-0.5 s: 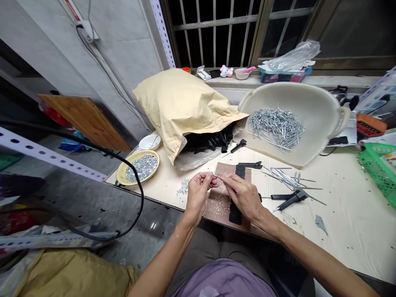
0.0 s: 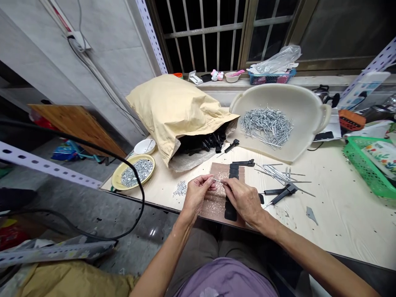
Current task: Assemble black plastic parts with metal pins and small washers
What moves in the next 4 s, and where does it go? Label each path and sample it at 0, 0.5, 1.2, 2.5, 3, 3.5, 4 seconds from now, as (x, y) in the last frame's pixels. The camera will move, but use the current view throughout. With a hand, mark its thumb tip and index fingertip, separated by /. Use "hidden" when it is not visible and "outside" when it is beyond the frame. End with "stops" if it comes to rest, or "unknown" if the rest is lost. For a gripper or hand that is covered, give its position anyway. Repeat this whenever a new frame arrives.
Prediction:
black plastic part with pin: (225, 184) (229, 185) (240, 181) hidden hidden (271, 190) (271, 190)
black plastic part with pin: (244, 163) (244, 163) (244, 163) (244, 163) (244, 163) (244, 163) (235, 160)
left hand: (215, 179)/(214, 177) (219, 180)/(218, 178) (222, 183)/(221, 177) (216, 185)/(215, 177) (215, 185)/(215, 177) (217, 185)/(217, 178) (185, 188)/(187, 184)
right hand: (227, 187)/(221, 183) (226, 185)/(227, 186) (236, 181)/(237, 184) (240, 177)/(241, 181) (239, 181)/(240, 185) (251, 173)/(251, 174) (234, 161)/(232, 159)

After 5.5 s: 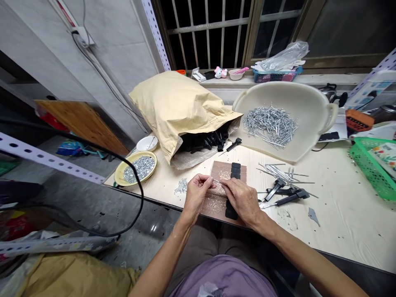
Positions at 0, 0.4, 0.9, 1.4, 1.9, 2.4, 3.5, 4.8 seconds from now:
black plastic part with pin: (225, 184) (230, 185) (229, 184) (229, 185) (241, 178) (240, 197) (243, 181) hidden
bunch of assembled black parts: (286, 194) (286, 194) (286, 194) (286, 194) (286, 194) (286, 194) (286, 194) outside
left hand: (213, 179)/(212, 178) (220, 181)/(218, 180) (220, 181)/(218, 180) (219, 182)/(217, 182) (220, 184)/(215, 174) (216, 186)/(215, 177) stops
right hand: (225, 187)/(220, 183) (229, 186)/(228, 186) (227, 186)/(226, 187) (226, 187)/(226, 188) (240, 177)/(239, 179) (241, 186)/(239, 190) (242, 182)/(243, 187) outside/(383, 295)

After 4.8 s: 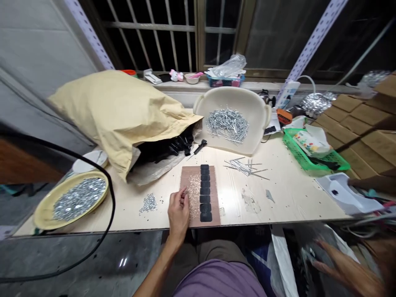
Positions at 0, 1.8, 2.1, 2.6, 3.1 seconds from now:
black plastic part with pin: (200, 147) (240, 169) (203, 182) (167, 189) (173, 188)
left hand: (187, 196)/(187, 187) (156, 195)/(154, 197) (150, 196)/(153, 197) (158, 190)/(159, 188) (165, 187)/(166, 187)
right hand: (316, 249)/(316, 241) (235, 170)/(232, 169) (204, 183)/(199, 181) (167, 193)/(163, 190) (173, 190)/(171, 190)

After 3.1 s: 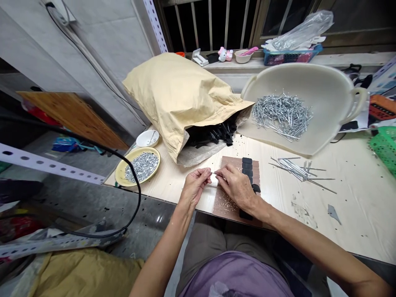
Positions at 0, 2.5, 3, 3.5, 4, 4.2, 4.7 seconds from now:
black plastic part with pin: (221, 174) (291, 170) (292, 194) hidden hidden hidden hidden
bunch of black plastic parts: hidden hidden hidden hidden (223, 127) (226, 128) (240, 140)
right hand: (218, 176)/(215, 175) (259, 170)/(255, 175) (278, 195)/(274, 199) unknown

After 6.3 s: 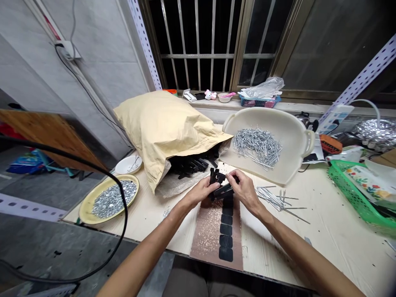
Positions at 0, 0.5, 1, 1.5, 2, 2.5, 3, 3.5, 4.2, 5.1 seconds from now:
bunch of black plastic parts: (219, 185) (218, 206) (210, 192) (201, 191) (219, 192) (220, 195) (223, 192) (224, 192) (242, 189) (231, 178)
left hand: (222, 185)/(224, 183) (228, 211)/(228, 208) (223, 200)/(220, 198) (213, 194)/(210, 193) (232, 195)/(227, 190) (230, 202)/(227, 194) (237, 200)/(232, 192) (234, 198)/(232, 192) (246, 197)/(244, 195) (248, 190)/(241, 185)
right hand: (228, 175)/(227, 180) (222, 188)/(214, 180) (263, 181)/(259, 180) (209, 161)/(211, 157) (249, 194)/(242, 192) (266, 184)/(262, 183) (258, 187)/(253, 180) (263, 183)/(261, 183) (257, 181)/(257, 178) (279, 161)/(281, 148)

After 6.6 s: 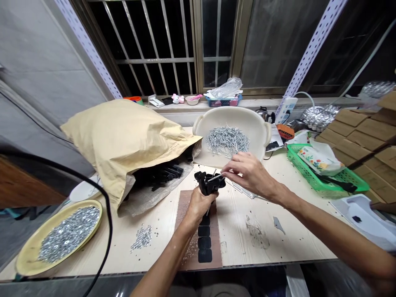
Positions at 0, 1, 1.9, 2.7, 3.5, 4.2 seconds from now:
bunch of black plastic parts: (209, 183) (197, 184) (219, 190) (208, 177) (205, 176) (208, 166)
metal pin: hidden (258, 185) (213, 171) hidden hidden hidden
left hand: (219, 193)/(217, 191) (213, 190)/(211, 186) (223, 201)/(222, 199) (215, 186)/(210, 175) (211, 182)/(210, 175) (204, 175)/(209, 165)
right hand: (226, 174)/(226, 173) (262, 183)/(260, 185) (217, 169)/(217, 154) (209, 185)/(206, 174) (214, 177)/(208, 171) (207, 168)/(208, 162)

